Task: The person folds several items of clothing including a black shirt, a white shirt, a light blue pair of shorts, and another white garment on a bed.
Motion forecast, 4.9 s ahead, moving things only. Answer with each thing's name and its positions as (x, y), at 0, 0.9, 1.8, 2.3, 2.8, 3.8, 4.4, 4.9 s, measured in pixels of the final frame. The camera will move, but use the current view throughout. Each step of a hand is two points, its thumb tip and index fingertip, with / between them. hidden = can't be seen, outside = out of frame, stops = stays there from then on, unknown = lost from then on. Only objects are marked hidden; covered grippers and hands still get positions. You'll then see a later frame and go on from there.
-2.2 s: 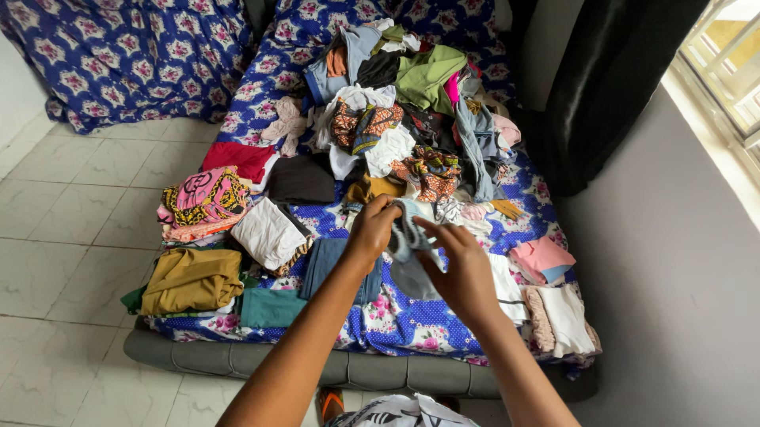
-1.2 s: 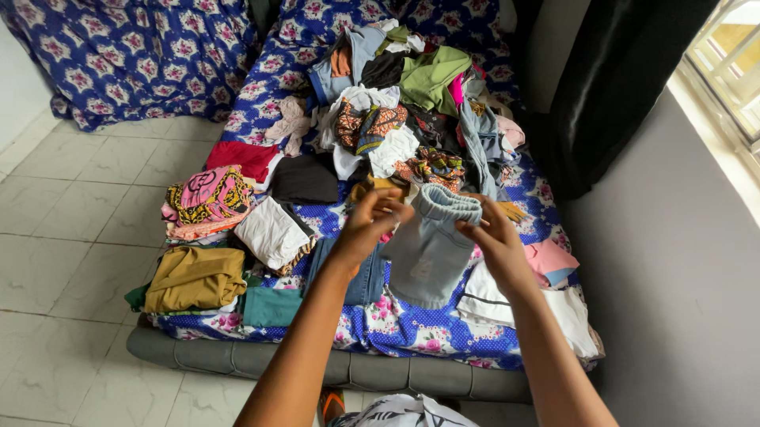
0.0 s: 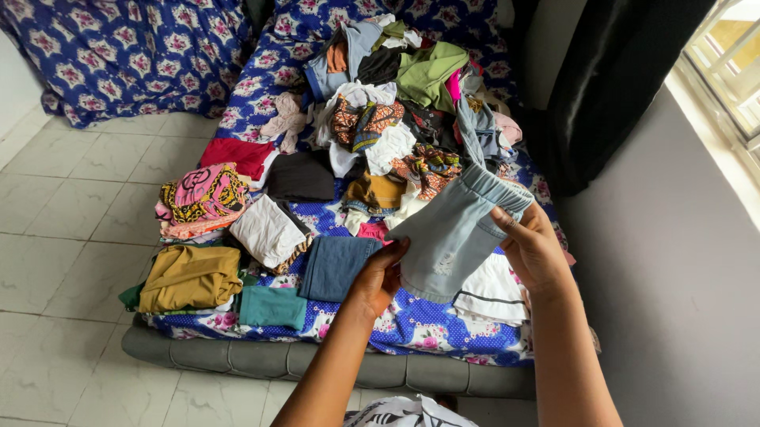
light blue denim shorts: (455, 235) (465, 237) (464, 249) (457, 241) (466, 239) (387, 278) (301, 311) (283, 310)
left hand: (401, 246)/(407, 243) (397, 246)/(412, 252) (416, 256)/(422, 256) (399, 246)/(407, 233) (380, 245)/(366, 235) (313, 255)/(363, 251) (265, 309)/(271, 305) (253, 312)/(255, 310)
right hand: (496, 210)/(493, 189) (506, 217)/(514, 193) (494, 233)/(501, 205) (506, 216)/(489, 202) (493, 216)/(483, 205) (410, 273)/(402, 269) (327, 304)/(329, 304) (316, 302)/(318, 299)

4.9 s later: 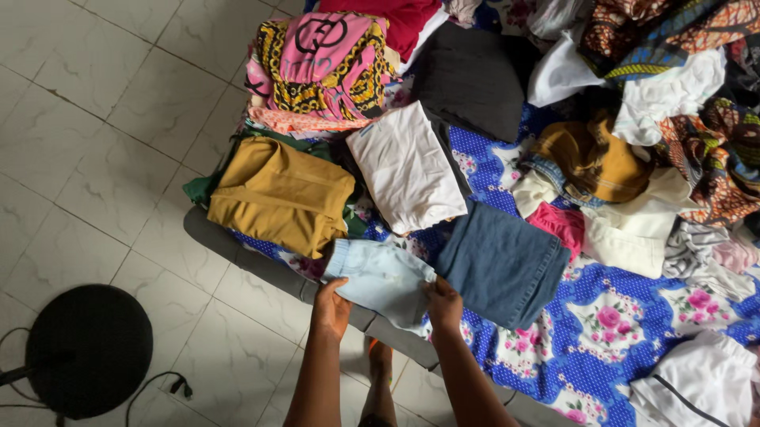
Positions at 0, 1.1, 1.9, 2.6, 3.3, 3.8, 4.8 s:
light blue denim shorts: (380, 281) (351, 293) stops
small cream-white garment: (632, 230) (632, 230) (632, 230) (632, 230) outside outside outside
left hand: (344, 278)/(344, 266) (489, 356)/(488, 342) (672, 316)/(666, 310) (620, 349)/(610, 344) outside/(754, 315) outside outside
right hand: (424, 282)/(424, 274) (656, 391)/(647, 365) outside (573, 300)/(575, 261) outside outside outside

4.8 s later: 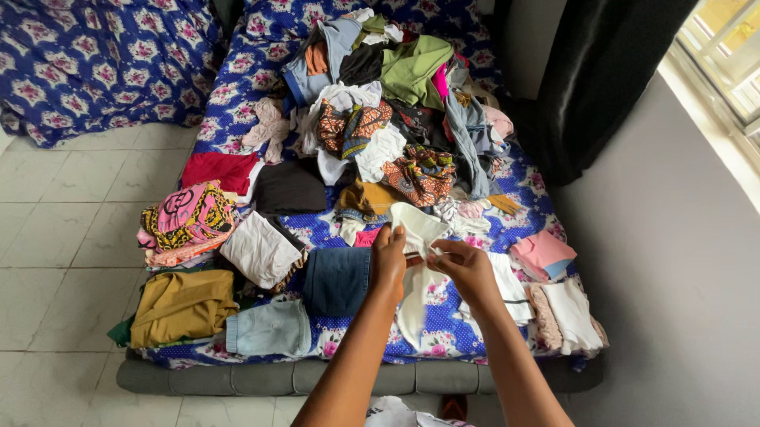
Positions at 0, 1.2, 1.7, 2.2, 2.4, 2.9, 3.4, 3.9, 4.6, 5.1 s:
small cream-white garment: (414, 261) (426, 290) (441, 300) (431, 298) (430, 299) (434, 296) (433, 297) (436, 278) (422, 294) (431, 303)
left hand: (403, 228)/(407, 228) (419, 267)/(414, 261) (436, 281)/(424, 272) (436, 282)/(424, 271) (436, 279)/(427, 272) (434, 277)/(430, 267) (436, 277)/(429, 268) (436, 275)/(428, 268) (405, 260)/(400, 254) (431, 271)/(433, 275)
right hand: (437, 257)/(438, 247) (460, 278)/(453, 272) (460, 290)/(463, 277) (449, 285)/(451, 274) (450, 283)/(453, 273) (446, 278)/(453, 268) (442, 280)/(443, 262) (446, 275)/(457, 263) (435, 283)/(434, 272) (443, 279)/(445, 277)

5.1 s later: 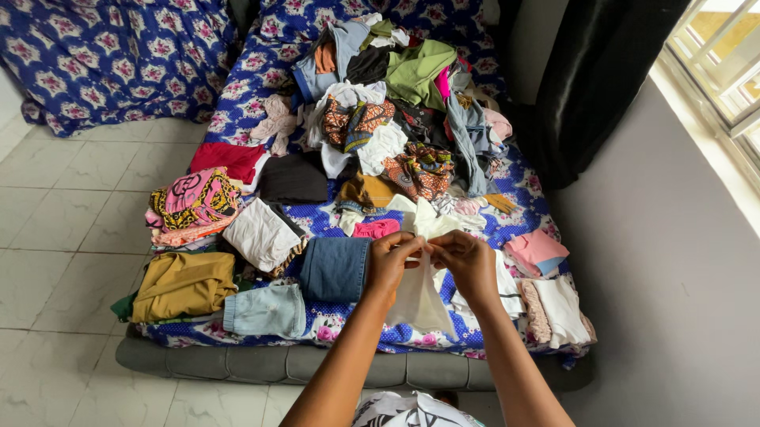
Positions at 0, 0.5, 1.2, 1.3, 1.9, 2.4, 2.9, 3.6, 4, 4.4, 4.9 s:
small cream-white garment: (419, 273) (418, 278) (420, 270) (420, 270) (422, 277) (420, 269) (416, 281) (411, 265) (408, 262) (422, 281) (421, 277)
left hand: (419, 238)/(421, 244) (414, 238)/(416, 243) (414, 238)/(413, 237) (413, 238)/(412, 236) (416, 245)/(406, 234) (413, 242)/(408, 234) (426, 245)/(422, 246) (397, 235)/(403, 236) (400, 237)/(399, 232) (414, 248)/(415, 243) (420, 255)/(419, 249)
right hand: (429, 246)/(432, 245) (435, 243)/(435, 244) (428, 246)/(430, 239) (429, 246)/(430, 239) (427, 248)/(428, 242) (419, 247)/(423, 247) (432, 243)/(431, 243) (424, 253)/(424, 247) (414, 258)/(420, 251) (422, 253)/(429, 255) (431, 256)/(435, 240)

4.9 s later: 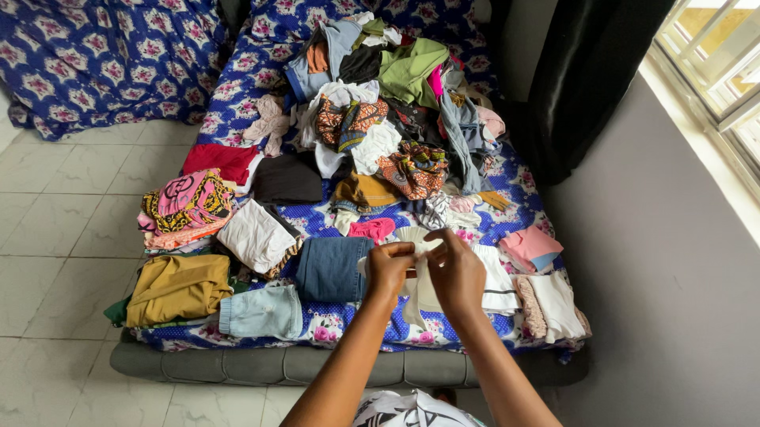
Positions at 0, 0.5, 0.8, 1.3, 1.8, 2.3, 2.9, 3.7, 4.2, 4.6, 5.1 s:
small cream-white garment: (419, 275) (417, 271) (422, 279) (415, 279) (412, 244) (434, 286) (430, 292) (421, 277) (415, 284) (420, 273) (418, 290)
left hand: (418, 253)/(417, 247) (413, 253)/(410, 242) (413, 255)/(410, 243) (417, 255)/(416, 251) (422, 249)/(418, 247) (423, 253)/(423, 241) (417, 253)/(414, 245) (410, 246)/(411, 230) (406, 248)/(409, 243) (416, 256)/(407, 247) (411, 253)/(410, 251)

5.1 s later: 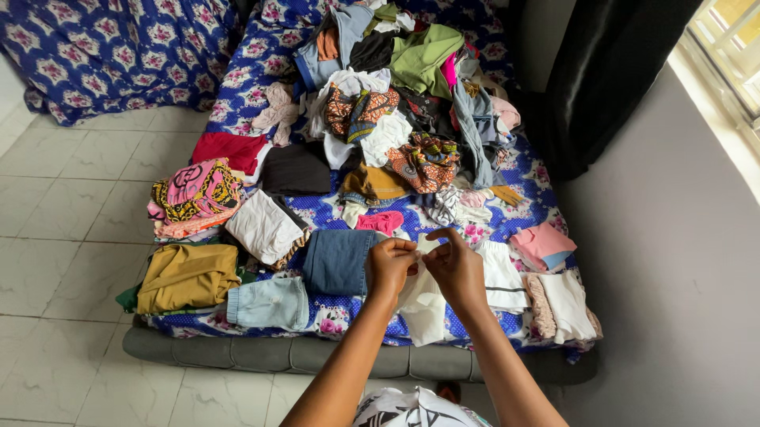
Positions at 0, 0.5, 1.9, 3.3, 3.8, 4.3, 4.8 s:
small cream-white garment: (422, 289) (420, 282) (419, 272) (425, 266) (421, 269) stops
right hand: (425, 259)/(430, 241) (427, 257)/(428, 252) (420, 260)/(425, 249) (429, 244)/(428, 246) (433, 242)/(430, 243) (422, 261)/(424, 247) (437, 252)/(430, 251)

